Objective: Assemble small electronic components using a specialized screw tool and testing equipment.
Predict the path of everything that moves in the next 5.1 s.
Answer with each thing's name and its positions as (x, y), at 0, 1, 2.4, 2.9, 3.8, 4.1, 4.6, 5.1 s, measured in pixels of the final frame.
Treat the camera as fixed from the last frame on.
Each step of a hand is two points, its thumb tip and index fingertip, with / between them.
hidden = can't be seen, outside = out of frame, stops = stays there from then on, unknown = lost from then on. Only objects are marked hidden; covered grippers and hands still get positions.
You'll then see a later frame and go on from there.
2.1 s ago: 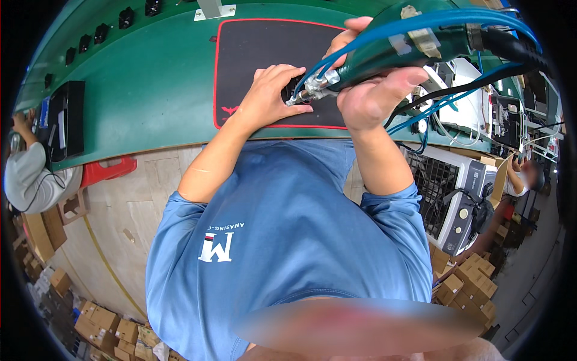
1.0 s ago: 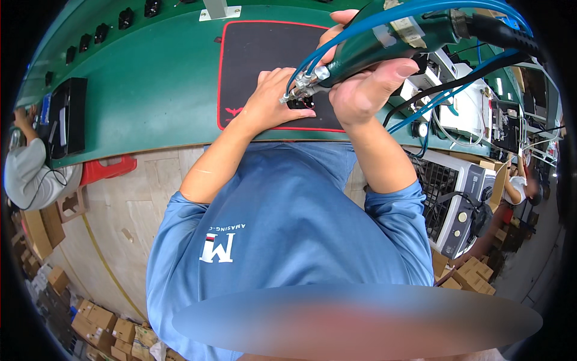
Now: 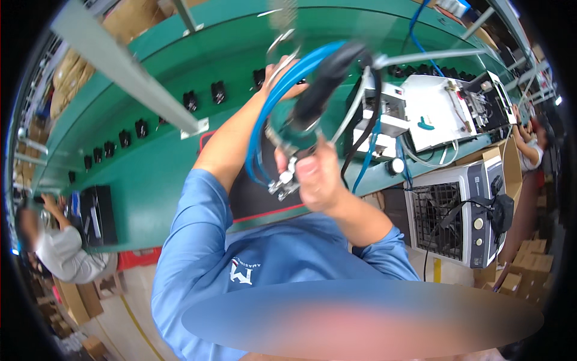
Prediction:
green pneumatic screwdriver with blue hoses: (293, 131) (340, 123) (280, 122) (288, 127) (280, 120) (277, 128) (306, 82) (296, 132)
small black electronic component: hidden (265, 129) (276, 172) (275, 173) (277, 175) (277, 177) (265, 159) (303, 67)
left hand: (306, 87)/(299, 63) (282, 148)/(270, 103) (292, 186)/(275, 154) (291, 186)/(275, 154) (291, 186)/(273, 155) (292, 189)/(275, 157) (275, 173)/(263, 140) (310, 79)/(305, 55)
right hand: (293, 164)/(281, 135) (351, 144)/(312, 106) (332, 133)/(262, 77) (317, 143)/(264, 111) (307, 126)/(255, 104) (304, 151)/(252, 115) (389, 85)/(275, 76) (301, 157)/(288, 130)

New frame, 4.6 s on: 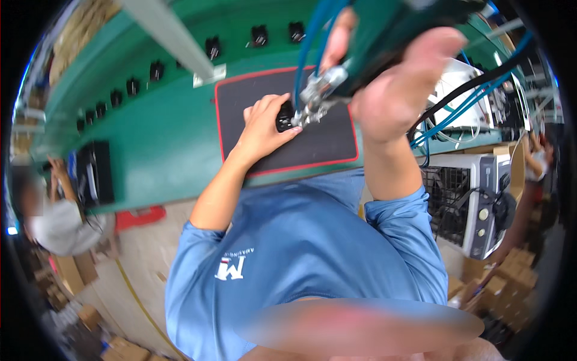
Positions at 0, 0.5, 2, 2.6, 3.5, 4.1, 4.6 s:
green pneumatic screwdriver with blue hoses: (388, 32) (343, 85) (336, 77) (341, 76) (328, 72) (369, 37) (319, 85)
small black electronic component: (287, 116) (331, 32) hidden hidden hidden hidden hidden
small black electronic component: hidden hidden (293, 134) (293, 133) (295, 137) (291, 136) (341, 40)
left hand: (295, 132)/(287, 96) (337, 45)/(334, 21) (308, 150)/(297, 115) (309, 147)/(295, 115) (309, 151)/(294, 117) (304, 158)/(295, 119) (348, 55)/(345, 30)
right hand: (471, 57)/(344, 20) (351, 109)/(331, 83) (368, 99)/(302, 61) (370, 103)/(306, 62) (364, 97)/(295, 55) (460, 63)/(321, 1) (329, 109)/(312, 91)

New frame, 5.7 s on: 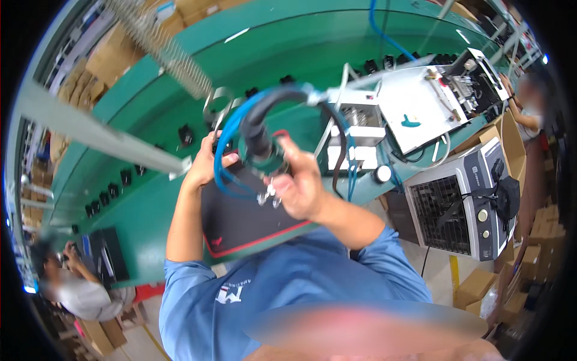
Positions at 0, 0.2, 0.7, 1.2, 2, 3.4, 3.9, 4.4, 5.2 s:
green pneumatic screwdriver with blue hoses: (265, 155) (242, 142) (235, 183) (239, 180) (216, 176) (232, 174) (207, 183) (247, 172) (268, 169)
small black electronic component: (223, 146) (241, 183) (272, 195) (272, 194) (275, 195) (277, 197) (252, 196) (297, 85) (281, 83)
left hand: (235, 155)/(226, 133) (248, 197)/(235, 171) (272, 216)/(252, 185) (273, 215)/(252, 184) (273, 216)/(253, 186) (274, 218)/(255, 191) (257, 214)/(240, 181) (303, 96)/(298, 70) (273, 106)/(274, 82)
right hand: (270, 183)/(265, 148) (244, 175)/(230, 144) (254, 208)/(217, 164) (253, 205)/(221, 159) (272, 184)/(195, 151) (251, 193)/(216, 157) (221, 187)/(191, 160) (254, 201)/(247, 167) (276, 197)/(269, 162)

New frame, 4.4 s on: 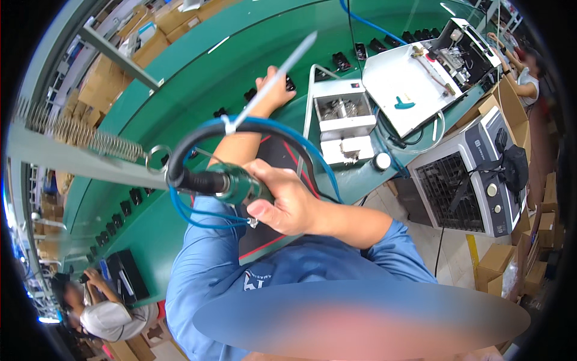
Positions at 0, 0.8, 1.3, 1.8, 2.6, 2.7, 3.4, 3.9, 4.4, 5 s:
green pneumatic screwdriver with blue hoses: (239, 185) (258, 179) (212, 178) (233, 191) (218, 187) (215, 190) (205, 199) (221, 192) (215, 187) (228, 187)
small black electronic component: (288, 85) (271, 85) (271, 85) hidden hidden hidden hidden hidden hidden hidden
small black electronic component: (252, 95) (260, 99) (261, 202) (275, 206) (273, 205) (273, 204) (278, 207) stops
left hand: (293, 95)/(284, 70) (263, 111)/(260, 87) (268, 217)/(252, 195) (277, 223)/(257, 193) (277, 225)/(257, 194) (277, 225)/(256, 195) (278, 225)/(259, 198) stops
right hand: (247, 213)/(239, 179) (267, 206)/(259, 172) (232, 185)/(192, 161) (248, 212)/(217, 173) (252, 192)/(186, 163) (246, 204)/(189, 168) (218, 206)/(182, 177) (236, 208)/(206, 174) (215, 173)/(187, 167) (249, 207)/(212, 173)

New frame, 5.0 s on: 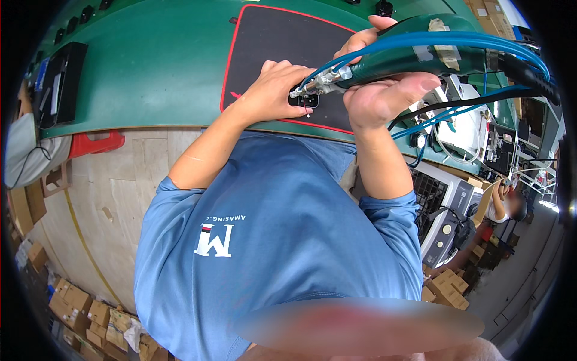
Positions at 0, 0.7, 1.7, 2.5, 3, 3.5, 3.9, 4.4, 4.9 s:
green pneumatic screwdriver with blue hoses: (410, 51) (394, 48) (416, 67) (432, 58) (444, 31) (474, 49) (433, 43) (433, 48) (462, 51)
small black electronic component: (305, 95) (303, 95) (382, 19) hidden hidden hidden hidden hidden hidden
small black electronic component: hidden hidden hidden (328, 38) (312, 78) (318, 77) (316, 78) stops
left hand: (307, 111)/(318, 73) (304, 114)/(315, 74) (375, 25)/(393, 11) (324, 53)/(340, 23) (320, 101)/(321, 57) (325, 100)/(329, 59) (325, 100)/(328, 61) stops
right hand: (446, 97)/(371, 17) (432, 86)/(354, 18) (425, 91)/(409, 53) (426, 83)/(416, 49) (479, 63)/outside (535, 101)/outside (486, 84)/(449, 12) (461, 90)/(398, 20) (522, 118)/(479, 5)

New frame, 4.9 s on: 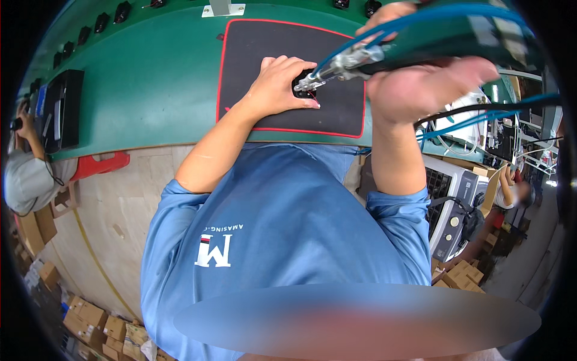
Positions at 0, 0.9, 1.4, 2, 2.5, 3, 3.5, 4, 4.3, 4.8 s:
green pneumatic screwdriver with blue hoses: (442, 41) (441, 28) (397, 27) (449, 26) (404, 27) (417, 24) (401, 27) (451, 27) (431, 21) (454, 23)
right hand: (513, 102)/outside (513, 78)/outside (449, 66)/outside (514, 55)/outside (454, 48)/outside (515, 62)/outside (448, 49)/outside (502, 42)/outside (475, 38)/outside (517, 60)/outside

